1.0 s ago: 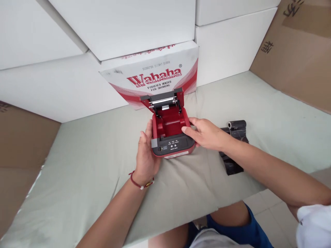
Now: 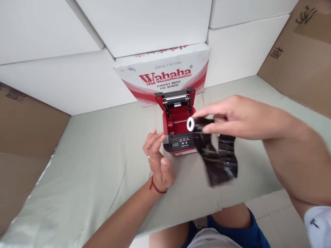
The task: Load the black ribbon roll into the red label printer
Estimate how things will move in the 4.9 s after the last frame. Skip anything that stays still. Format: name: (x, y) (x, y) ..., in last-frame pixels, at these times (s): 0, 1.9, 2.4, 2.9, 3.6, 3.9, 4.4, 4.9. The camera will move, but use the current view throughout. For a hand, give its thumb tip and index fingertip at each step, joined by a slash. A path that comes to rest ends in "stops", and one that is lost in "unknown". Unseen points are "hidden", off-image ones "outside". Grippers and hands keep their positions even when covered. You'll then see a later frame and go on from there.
black ribbon roll: (209, 145) hidden hidden hidden hidden (179, 126) (180, 128) (194, 120)
left hand: (164, 159)/(165, 136) (191, 157)/(201, 141) (186, 159)/(194, 148) (164, 136)/(159, 119) (168, 138)/(155, 112) (168, 138)/(160, 115) (167, 138)/(163, 116) (167, 138)/(163, 116)

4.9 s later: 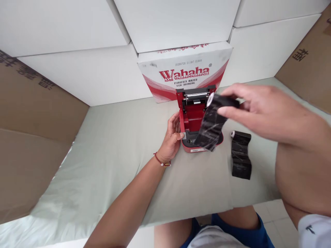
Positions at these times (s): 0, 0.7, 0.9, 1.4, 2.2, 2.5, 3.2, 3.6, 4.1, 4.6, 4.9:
black ribbon roll: (241, 153) (240, 151) (243, 155) (230, 151) (196, 122) (193, 123) (195, 124) stops
black ribbon roll: (216, 118) (222, 148) stops
left hand: (185, 134)/(180, 113) (185, 133)/(180, 113) (184, 133)/(180, 114) (182, 133)/(180, 115) (202, 155)/(208, 144) (199, 152)/(210, 145) (202, 153)/(212, 144) (202, 153)/(212, 143) (204, 152)/(215, 143) (204, 152)/(213, 144) (201, 152)/(210, 146)
right hand: (217, 109)/(215, 106) (243, 136)/(238, 134) (247, 140)/(240, 137) (229, 140)/(223, 135) (200, 118)/(197, 117) (195, 118)/(195, 119) unknown

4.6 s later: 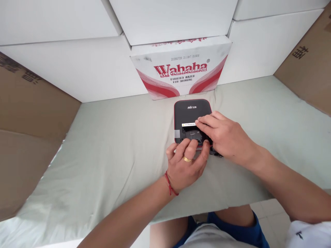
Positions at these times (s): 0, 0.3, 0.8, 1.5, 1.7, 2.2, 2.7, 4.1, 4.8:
black ribbon roll: (192, 123) (192, 123) (192, 123) (192, 123) (192, 123) (191, 124) (237, 132) (252, 148) (252, 148)
black ribbon roll: (216, 152) (216, 152) (216, 152) (216, 152) (216, 152) (216, 152) (216, 152) (193, 125) (192, 124)
left hand: (200, 151)/(209, 143) (197, 152)/(206, 145) (173, 130)/(168, 115) (179, 131)/(172, 111) (179, 132)/(174, 114) (179, 132)/(175, 114) (179, 131)/(176, 114) (179, 130)/(176, 115) (177, 130)/(176, 117)
right hand: (210, 132)/(195, 128) (212, 131)/(194, 126) (200, 152)/(182, 148) (201, 148)/(183, 148) (201, 120)/(190, 122) (192, 120)/(191, 119) (238, 117)/(237, 114) (195, 116)/(190, 114) (196, 144)/(186, 142)

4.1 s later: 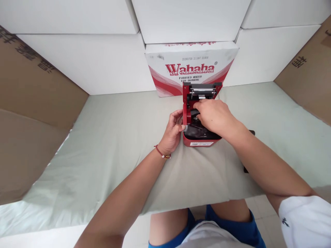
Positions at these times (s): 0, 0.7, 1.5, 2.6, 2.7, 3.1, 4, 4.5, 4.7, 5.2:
left hand: (186, 125)/(183, 112) (185, 125)/(183, 113) (197, 133)/(186, 114) (202, 146)/(223, 138) (205, 148)/(226, 139) (206, 149)/(224, 138) (186, 125)/(178, 105) (187, 126)/(179, 108) (186, 126)/(184, 111) (187, 126)/(184, 111)
right hand: (201, 113)/(195, 112) (204, 137)/(194, 135) (223, 113)/(212, 106) (220, 119)/(201, 113) (216, 125)/(200, 120) (212, 128)/(199, 126) (207, 149)/(194, 143) (211, 144)/(197, 143) (206, 116)/(201, 120) (198, 119)/(199, 118)

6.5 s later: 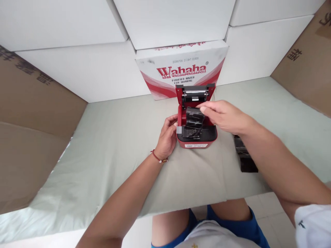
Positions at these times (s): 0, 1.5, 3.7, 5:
black ribbon roll: (245, 154) (225, 146) hidden hidden
black ribbon roll: (194, 120) (217, 163) stops
left hand: (178, 122)/(178, 117) (177, 129)/(179, 132) (203, 153)/(216, 145) (177, 129)/(174, 112)
right hand: (198, 108)/(193, 115) (222, 130)/(213, 128) (207, 119)/(203, 127) (206, 139)/(203, 150)

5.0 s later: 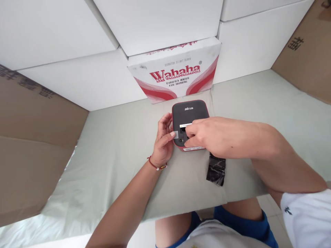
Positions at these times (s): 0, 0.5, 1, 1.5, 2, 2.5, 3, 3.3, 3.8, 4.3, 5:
black ribbon roll: hidden (191, 121) (188, 124) (188, 124) (250, 151) (240, 180) stops
black ribbon roll: (216, 169) (216, 169) (216, 169) (216, 169) (216, 169) (223, 165) (193, 126) (190, 122) (188, 124) hidden hidden
left hand: (173, 132)/(170, 115) (178, 133)/(169, 111) (178, 133)/(175, 114) (178, 133)/(175, 115) (177, 132)/(175, 115) (177, 132)/(175, 115) (173, 134)/(169, 122) (192, 151)/(198, 139) (196, 151)/(205, 140) (197, 152)/(206, 140) (172, 130)/(166, 116)
right hand: (202, 142)/(200, 153) (196, 146)/(195, 156) (192, 118)/(191, 121) (193, 118)/(190, 113) (250, 133)/(249, 133) (224, 154)/(216, 154) (193, 117)/(189, 118) (192, 115)/(189, 117) (187, 89)/(182, 82) (199, 127)/(193, 130) (197, 141)/(184, 140)

